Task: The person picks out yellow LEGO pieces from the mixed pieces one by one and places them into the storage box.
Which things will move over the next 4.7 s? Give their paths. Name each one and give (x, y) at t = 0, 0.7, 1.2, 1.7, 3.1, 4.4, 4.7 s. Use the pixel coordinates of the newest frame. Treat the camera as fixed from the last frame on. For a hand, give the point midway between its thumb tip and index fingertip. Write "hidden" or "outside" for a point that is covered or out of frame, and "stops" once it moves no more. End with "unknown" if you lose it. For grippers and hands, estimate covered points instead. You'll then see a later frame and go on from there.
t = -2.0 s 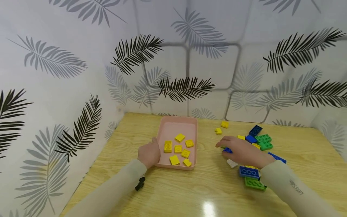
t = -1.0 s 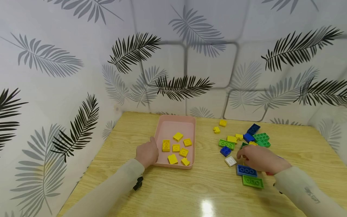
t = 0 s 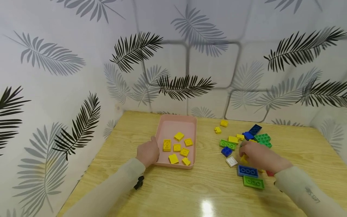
yellow square LEGO brick: (244, 159) (199, 147) (190, 154) stops
yellow studded LEGO brick: (256, 168) (256, 168) (256, 168) (256, 168) (260, 163) (248, 157) (222, 150)
right hand: (237, 155) (196, 144) (187, 149) (186, 150) (245, 161) (239, 154) (216, 149)

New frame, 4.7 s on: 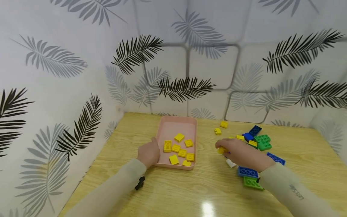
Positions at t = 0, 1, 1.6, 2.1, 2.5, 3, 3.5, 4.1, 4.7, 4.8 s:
yellow studded LEGO brick: (222, 150) (166, 160) stops
yellow square LEGO piece: (232, 138) (232, 138) (232, 138) (232, 138) (232, 138) (232, 138) (232, 138) (231, 140) (215, 133) (210, 131)
right hand: (217, 149) (167, 154) (166, 157) (177, 154) (196, 149) (216, 144) (228, 140) (228, 141) (212, 131) (206, 130)

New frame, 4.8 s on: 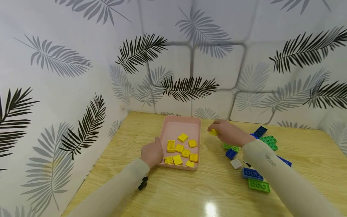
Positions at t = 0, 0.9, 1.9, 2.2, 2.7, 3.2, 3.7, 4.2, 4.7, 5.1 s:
yellow square LEGO piece: (214, 132) (192, 134) stops
small yellow LEGO brick: (258, 144) (258, 144) (258, 144) (258, 144) (258, 144) (258, 144) (257, 145) (259, 146) (254, 143) (250, 141)
right hand: (210, 131) (189, 134) (201, 135) (220, 136) (243, 138) (251, 142) (251, 144) (250, 146) (251, 148) (242, 140)

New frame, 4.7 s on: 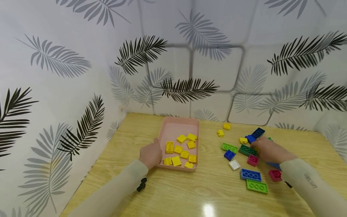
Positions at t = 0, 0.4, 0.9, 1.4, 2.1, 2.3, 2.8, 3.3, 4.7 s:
small yellow LEGO brick: (253, 144) (248, 142) (215, 137) (191, 141) (183, 144) (185, 145) stops
right hand: (249, 149) (240, 141) (209, 137) (187, 143) (181, 144) (182, 145) (184, 145) (201, 137) (215, 137)

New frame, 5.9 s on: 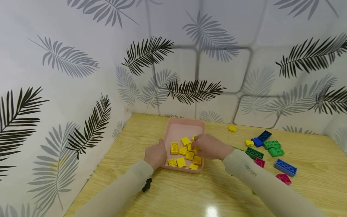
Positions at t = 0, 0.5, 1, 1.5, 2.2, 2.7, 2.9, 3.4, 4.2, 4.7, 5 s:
small yellow notched LEGO piece: (249, 143) (249, 143) (249, 143) (249, 143) (249, 143) (247, 143) (245, 143) (237, 142) (225, 142) (205, 147) (192, 153)
right hand: (194, 149) (195, 149) (197, 147) (218, 143) (239, 143) (238, 141) (237, 142) (236, 142) (219, 142) (202, 145) (192, 150)

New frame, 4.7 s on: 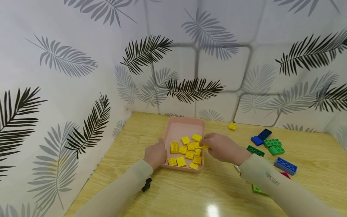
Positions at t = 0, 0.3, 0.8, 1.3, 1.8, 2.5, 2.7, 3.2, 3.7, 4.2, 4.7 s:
small yellow notched LEGO piece: (205, 146) (191, 152) (186, 158) (186, 161) stops
small yellow LEGO block: (233, 127) (233, 127) (233, 127) (233, 127) (233, 127) (233, 127) (232, 126) (232, 126) (231, 126) (230, 130) (230, 134)
right hand: (202, 144) (191, 149) (185, 157) (184, 158) (185, 159) (200, 141) (211, 134) (222, 131) (224, 130) (224, 131) (225, 133)

